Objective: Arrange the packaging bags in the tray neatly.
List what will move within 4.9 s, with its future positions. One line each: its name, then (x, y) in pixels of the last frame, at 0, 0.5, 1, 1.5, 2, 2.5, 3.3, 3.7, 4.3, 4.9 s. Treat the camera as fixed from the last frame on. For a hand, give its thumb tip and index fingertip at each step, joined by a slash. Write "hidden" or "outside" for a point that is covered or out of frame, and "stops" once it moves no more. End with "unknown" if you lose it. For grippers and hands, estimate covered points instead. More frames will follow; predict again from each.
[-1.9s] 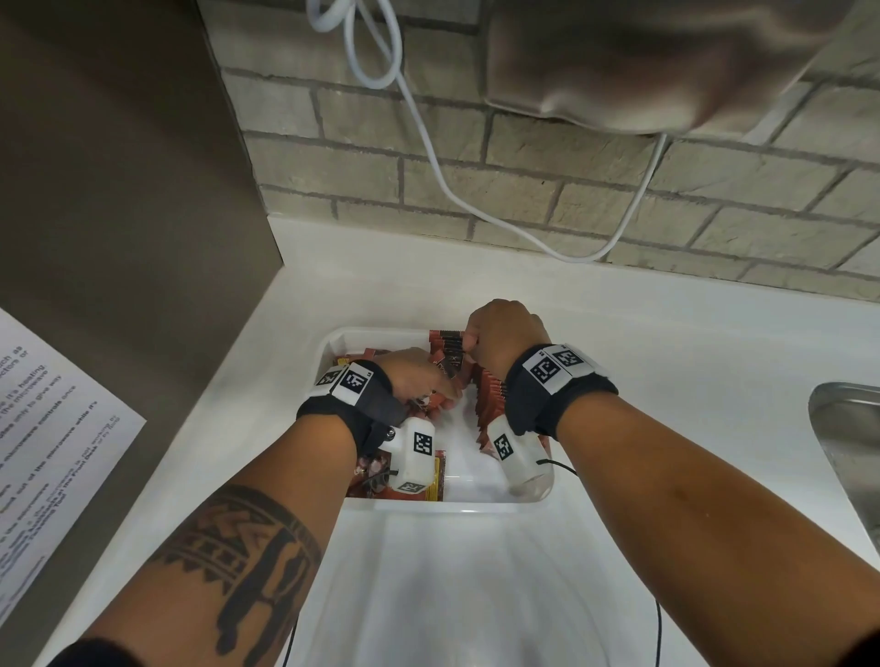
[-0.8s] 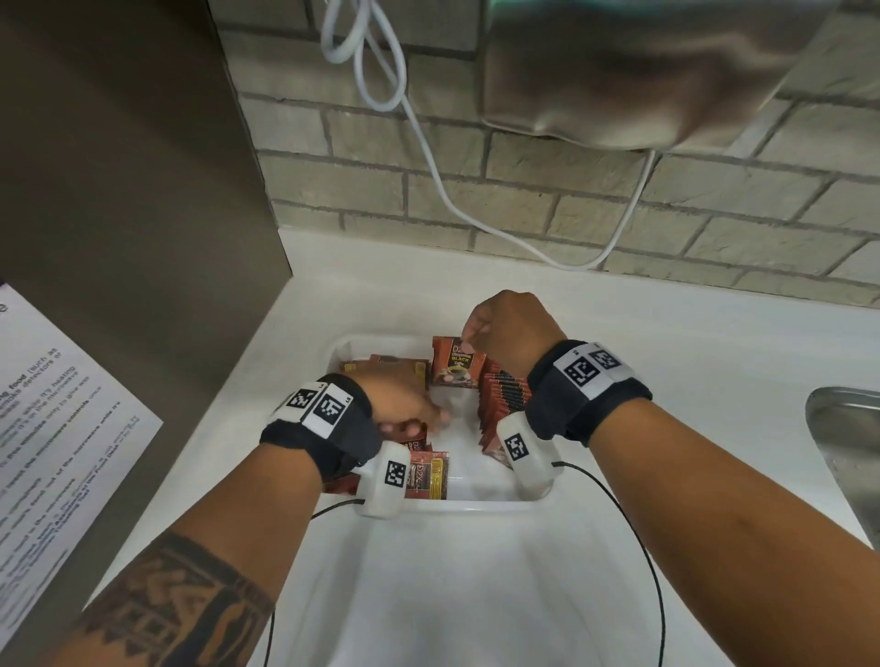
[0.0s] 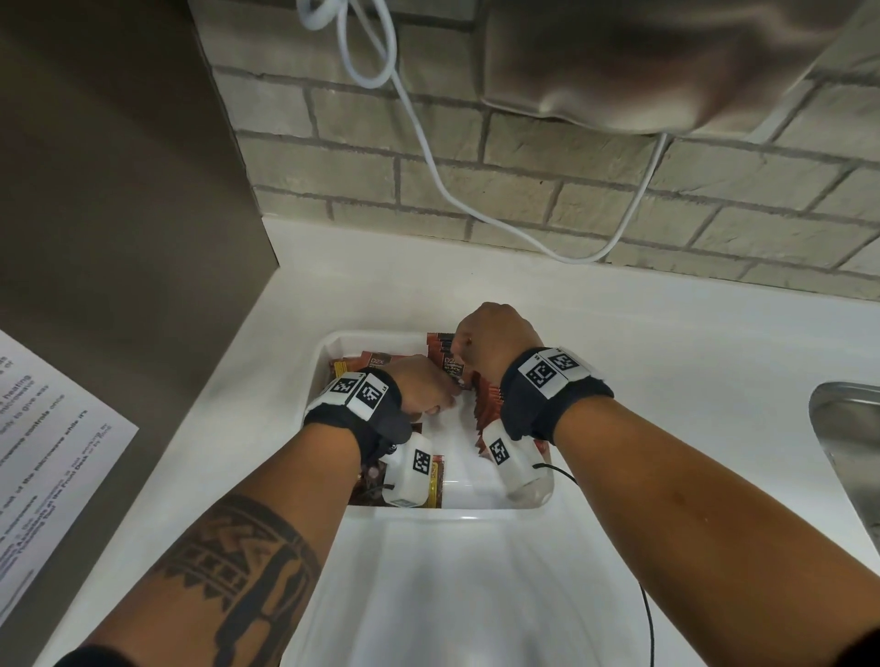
bunch of orange coffee sachets: hidden hidden hidden hidden (391, 464) (397, 468) (428, 427) hidden hidden hidden
left hand: (452, 396)/(458, 392) (456, 396)/(460, 396) (452, 397)/(450, 399) (400, 413)/(415, 399) (358, 438)/(392, 421) (385, 418)/(415, 415) (407, 435)/(416, 437) (381, 467)/(382, 455) (375, 464)/(380, 450) (367, 460)/(382, 454)
right hand: (470, 354)/(460, 359) (464, 352)/(457, 346) (494, 334)/(480, 335) (452, 470)/(446, 466) (396, 481)/(429, 436) (393, 473)/(416, 468) (433, 437)/(440, 424) (421, 420)/(436, 397) (419, 419)/(434, 400) (410, 419)/(427, 398)

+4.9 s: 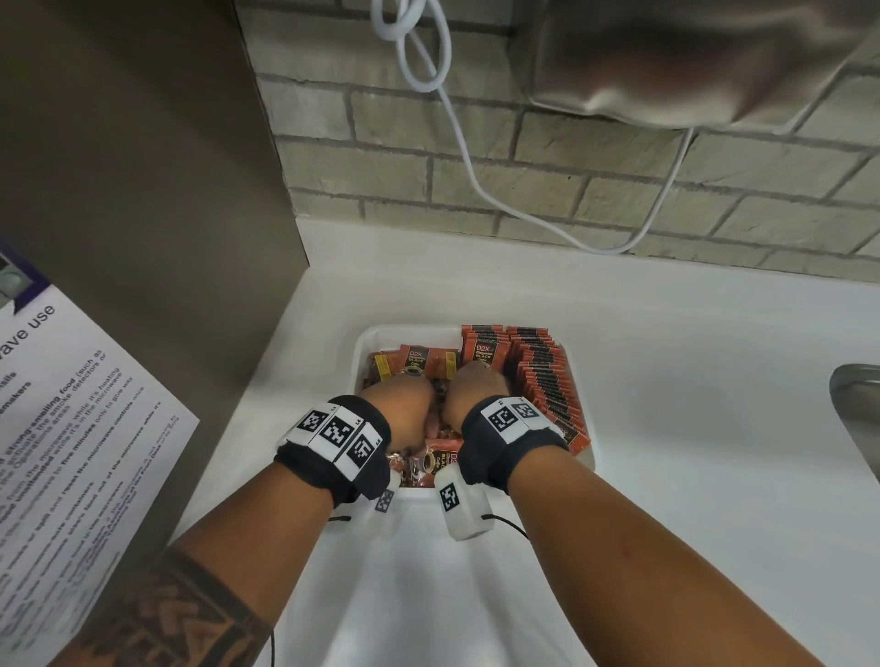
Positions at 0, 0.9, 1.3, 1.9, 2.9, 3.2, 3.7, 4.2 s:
bunch of orange coffee sachets: hidden (433, 454) (438, 456) (468, 395) (392, 395) (391, 395) (395, 400) (456, 377)
orange sachet with yellow stripe: hidden hidden hidden hidden hidden hidden (489, 401) (495, 362)
left hand: (415, 446)/(429, 440) (409, 440)/(426, 431) (416, 448)/(428, 433) (474, 337)/(493, 360) (406, 380)/(412, 368) (405, 381)/(412, 368) (412, 385)/(420, 372) (478, 367)/(480, 352)
right hand: (451, 407)/(465, 387) (450, 448)/(466, 434) (454, 443)/(478, 449) (480, 373)/(476, 372) (453, 439)/(460, 443) (469, 432)/(467, 436) (502, 381)/(489, 365) (509, 371)/(508, 340)

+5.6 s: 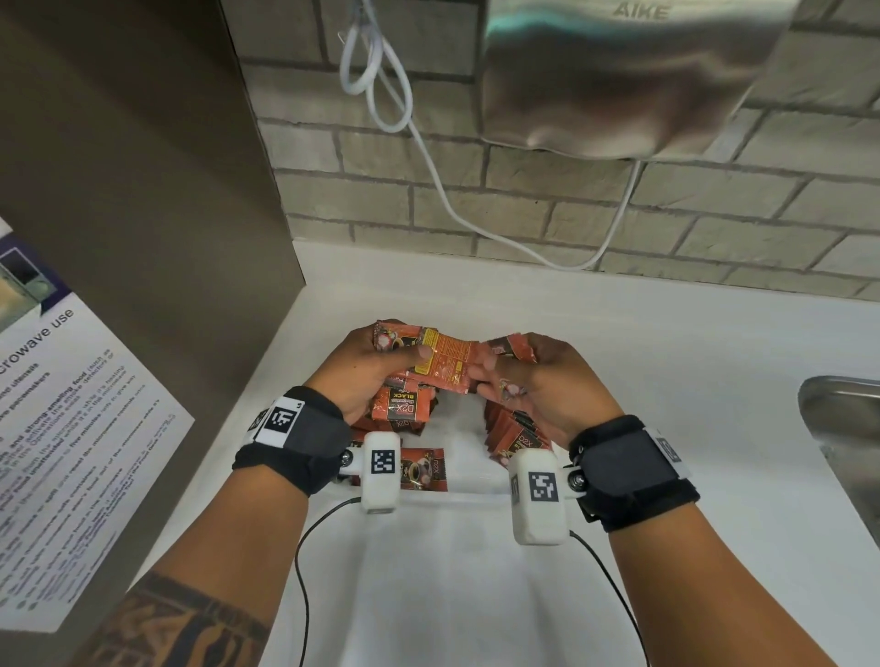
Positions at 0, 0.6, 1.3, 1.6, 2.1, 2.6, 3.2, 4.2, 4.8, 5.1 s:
bunch of orange coffee sachets: (404, 377) (410, 380) (429, 364) (416, 368) (435, 377) (427, 382) (442, 374) (489, 368) (495, 385) (499, 364)
orange sachet with yellow stripe: (448, 362) (459, 382) (476, 341) (501, 351) hidden hidden hidden hidden hidden hidden
left hand: (426, 353)/(430, 341) (425, 347)/(440, 361) (446, 349)/(446, 337) (439, 356)/(438, 341) (443, 346)/(444, 345) (447, 376)/(444, 353) (459, 380)/(449, 349) (418, 344)/(428, 324) (476, 361)/(490, 337) (453, 349)/(449, 323)
right hand: (487, 360)/(486, 354) (469, 384)/(459, 370) (446, 359)/(442, 339) (483, 371)/(479, 314) (458, 358)/(461, 334) (480, 326)/(484, 304) (436, 411)/(436, 379) (475, 371)/(465, 339) (470, 386)/(457, 369) (498, 342)/(477, 339)

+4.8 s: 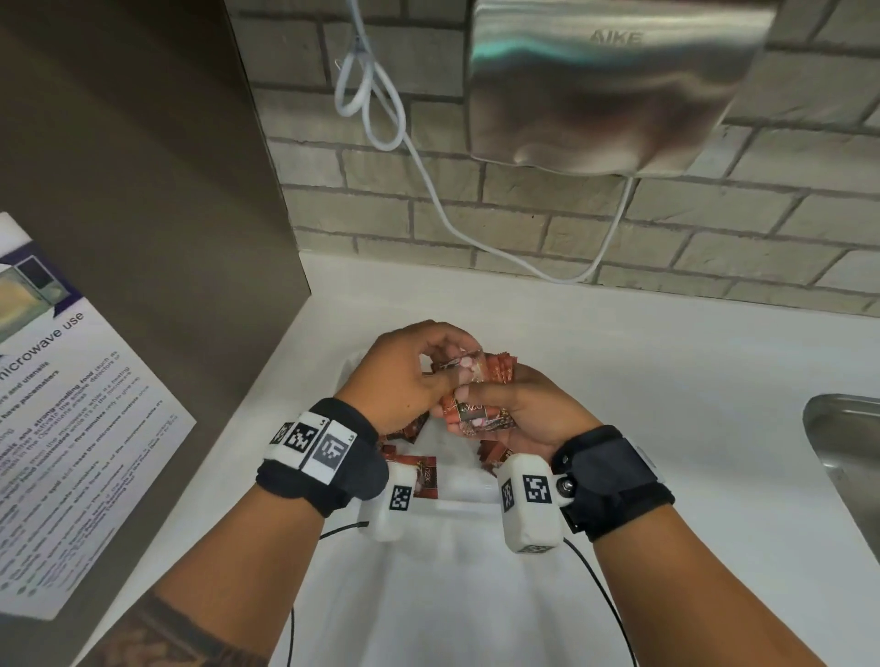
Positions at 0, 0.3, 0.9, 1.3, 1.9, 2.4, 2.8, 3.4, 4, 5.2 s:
bunch of orange coffee sachets: (481, 393) (486, 373) (451, 398) (438, 367) (440, 351) (433, 334) (392, 423) (431, 426) (429, 425) (393, 425)
orange coffee sachet: hidden hidden hidden hidden hidden (444, 334) (451, 379) (451, 377) (456, 379) hidden
left hand: (462, 370)/(477, 347) (441, 358)/(437, 332) (454, 430)/(486, 342) (445, 407)/(472, 305) (468, 339)/(477, 325) (463, 353)/(456, 323) (422, 417)/(411, 423) (456, 417)/(448, 423) (449, 420)/(448, 422) (438, 415)/(417, 408)
right hand: (457, 394)/(445, 377) (481, 350)/(466, 348) (424, 384)/(415, 373) (425, 360)/(424, 358) (463, 333)/(479, 294) (453, 322)/(454, 309) (466, 355)/(465, 364) (475, 370)/(473, 371) (479, 354)/(472, 361) (470, 353)/(464, 358)

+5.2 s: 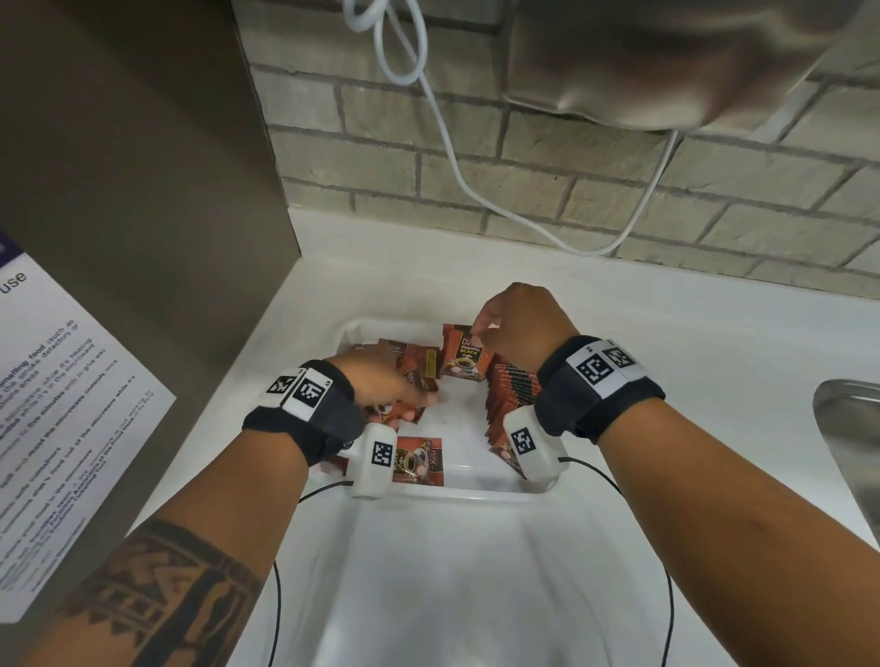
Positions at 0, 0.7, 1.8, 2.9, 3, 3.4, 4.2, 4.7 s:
bunch of orange coffee sachets: (397, 406) (441, 407) (436, 363) (442, 409) (441, 409) (435, 406) (409, 406) (442, 413)
orange coffee sachet: hidden hidden (446, 342) (467, 365) (467, 365) (468, 367) hidden hidden
left hand: (448, 397)/(421, 387) (474, 400)/(460, 401) (469, 363)/(464, 360) (469, 402)/(460, 404) (469, 402)/(460, 406) (460, 401)/(455, 407) (438, 405)/(415, 412) (468, 409)/(452, 418)
right hand: (484, 330)/(476, 335) (485, 339)/(474, 344) (469, 344)/(469, 338) (486, 355)/(474, 365) (486, 355)/(474, 365) (498, 342)/(480, 356) (489, 342)/(476, 354) (484, 352)/(476, 358)

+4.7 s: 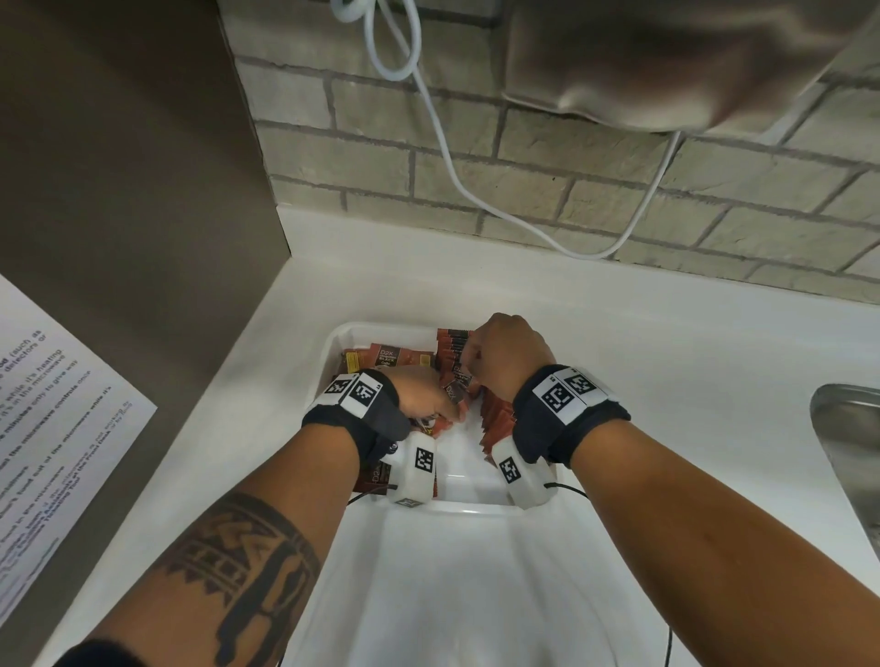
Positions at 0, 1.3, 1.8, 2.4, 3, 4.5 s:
orange coffee sachet: hidden hidden hidden (468, 399) (475, 357) (455, 374)
left hand: (463, 417)/(446, 426) (469, 416)/(446, 421) (467, 417)/(456, 423) (469, 423)/(452, 422) (472, 419)/(461, 412) (475, 424)/(454, 428)
right hand: (479, 359)/(472, 364) (491, 363)/(480, 372) (491, 363)/(478, 376) (475, 382)/(476, 391) (495, 335)/(482, 337) (476, 356)/(462, 367)

